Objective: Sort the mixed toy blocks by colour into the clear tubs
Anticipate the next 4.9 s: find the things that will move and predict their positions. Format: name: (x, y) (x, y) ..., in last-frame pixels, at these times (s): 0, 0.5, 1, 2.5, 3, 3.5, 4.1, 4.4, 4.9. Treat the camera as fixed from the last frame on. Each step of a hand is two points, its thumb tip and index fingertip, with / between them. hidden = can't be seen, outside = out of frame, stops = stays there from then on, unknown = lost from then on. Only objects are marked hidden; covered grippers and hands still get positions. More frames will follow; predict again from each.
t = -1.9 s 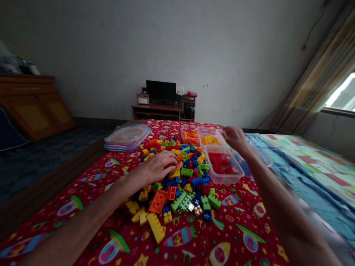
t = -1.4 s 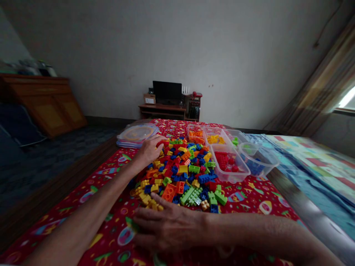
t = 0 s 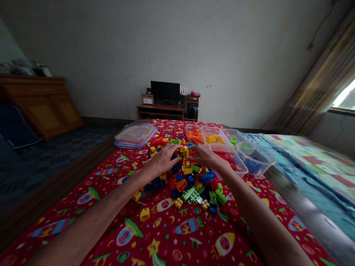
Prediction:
small orange block: hidden hidden hidden (191, 155) (198, 141) hidden hidden hidden hidden
left hand: (181, 157)/(183, 149) (180, 151)/(179, 143) (179, 148)/(176, 142) (168, 151)/(176, 151) (169, 153)/(177, 152) (162, 148)/(169, 148) (163, 149)/(168, 147) (163, 149)/(166, 145) (178, 161)/(180, 155)
right hand: (186, 158)/(187, 156) (182, 157)/(181, 152) (185, 150)/(185, 144) (192, 158)/(189, 157) (201, 138)/(200, 141) (206, 134)/(204, 138) (187, 143)/(184, 146) (181, 157)/(171, 153) (193, 154)/(184, 154)

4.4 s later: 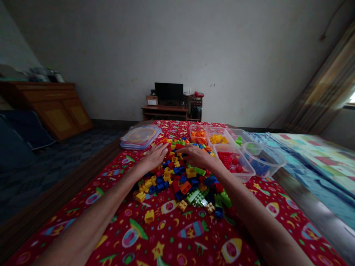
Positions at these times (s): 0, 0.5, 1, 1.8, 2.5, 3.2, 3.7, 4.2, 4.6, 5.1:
small yellow block: hidden hidden hidden hidden hidden hidden (188, 153) (215, 141) hidden hidden
left hand: (168, 150)/(170, 146) (183, 162)/(184, 156) (178, 165)/(179, 162) (189, 169)/(190, 164) (178, 164)/(182, 162) (170, 157)/(173, 156) (155, 188)/(153, 164) (152, 179)/(147, 161) (176, 157)/(173, 146) (186, 149)/(187, 145)
right hand: (185, 158)/(175, 155) (197, 155)/(188, 155) (191, 161)/(186, 161) (210, 142)/(207, 143) (189, 160)/(187, 162) (188, 164)/(182, 164) (190, 152)/(188, 155) (214, 137)/(211, 137) (208, 140)/(204, 140) (204, 147)/(198, 148)

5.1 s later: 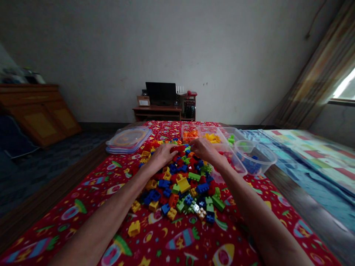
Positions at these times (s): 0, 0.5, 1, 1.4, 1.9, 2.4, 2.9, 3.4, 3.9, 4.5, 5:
long red block: (179, 149) (180, 148) (191, 143) (224, 147) (220, 159) hidden hidden hidden hidden hidden hidden
small red block: hidden hidden hidden hidden hidden hidden hidden hidden (153, 157) (178, 150) (225, 158)
left hand: (177, 150)/(178, 147) (177, 144)/(177, 149) (180, 145)/(179, 153) (168, 150)/(171, 149) (164, 160)/(168, 158) (179, 150)/(177, 143) (155, 152)/(158, 150) (153, 157)/(157, 158) (158, 156)/(158, 155) (177, 150)/(176, 146) (158, 146)/(161, 146)
right hand: (194, 148)/(189, 149) (188, 151)/(183, 149) (202, 138)/(200, 143) (231, 136)/(229, 141) (214, 133)/(212, 139) (179, 153)/(177, 149) (212, 143)/(216, 146) (209, 144)/(208, 145) (204, 146)/(204, 146) (176, 153)/(175, 148) (217, 142)/(215, 142)

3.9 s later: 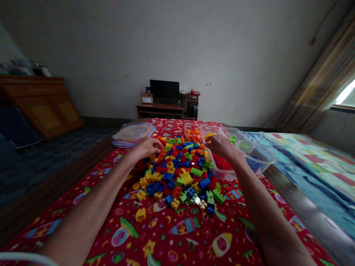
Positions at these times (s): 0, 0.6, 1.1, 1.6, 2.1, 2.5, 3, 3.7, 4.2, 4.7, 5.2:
small red block: (158, 151) (182, 146) (226, 156) hidden hidden hidden hidden hidden hidden hidden hidden
left hand: (163, 151)/(162, 150) (181, 145)/(181, 142) (163, 141)/(165, 142) (147, 150)/(146, 149) (153, 157)/(150, 157) (181, 144)/(177, 145) (185, 145)/(183, 142) (180, 156)/(183, 152) (182, 160)/(183, 160) (180, 155)/(180, 155) (187, 153)/(184, 144)
right hand: (207, 143)/(206, 144) (180, 148)/(179, 144) (219, 141)/(217, 141) (217, 140)/(217, 142) (212, 144)/(211, 144) (196, 144)/(199, 150) (201, 143)/(201, 146) (203, 146)/(200, 148) (195, 157)/(193, 157) (197, 155)/(193, 156) (195, 153)/(190, 152)

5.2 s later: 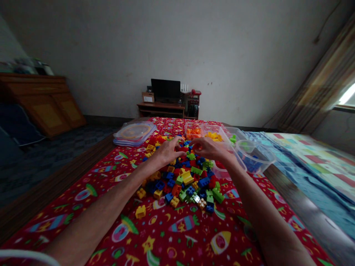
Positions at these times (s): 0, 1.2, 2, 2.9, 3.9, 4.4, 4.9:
green rectangular block: hidden hidden hidden hidden (191, 155) (229, 130) (236, 139)
left hand: (187, 152)/(184, 142) (177, 150)/(178, 147) (179, 156)/(179, 155) (181, 153)/(180, 153) (195, 148)/(187, 148) (200, 166)/(197, 166) (201, 184)/(202, 182)
right hand: (195, 152)/(190, 151) (217, 139)/(216, 138) (197, 149)/(190, 148) (196, 147)/(195, 151) (195, 157)/(189, 153) (230, 134)/(229, 135) (242, 124)/(237, 121)

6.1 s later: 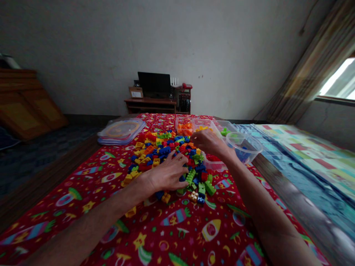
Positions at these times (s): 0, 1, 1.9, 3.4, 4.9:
green stepped block: (190, 177) (179, 153) (225, 123) hidden (223, 130)
long green block: hidden (186, 182) (189, 182) hidden (217, 126)
left hand: (188, 184)/(186, 175) (170, 150)/(170, 155) (183, 190)/(181, 186) (176, 170)/(177, 164) (171, 148)/(172, 149)
right hand: (197, 142)/(194, 147) (183, 164)/(181, 164) (229, 120)/(227, 119) (217, 122)/(214, 121) (190, 136)/(192, 136)

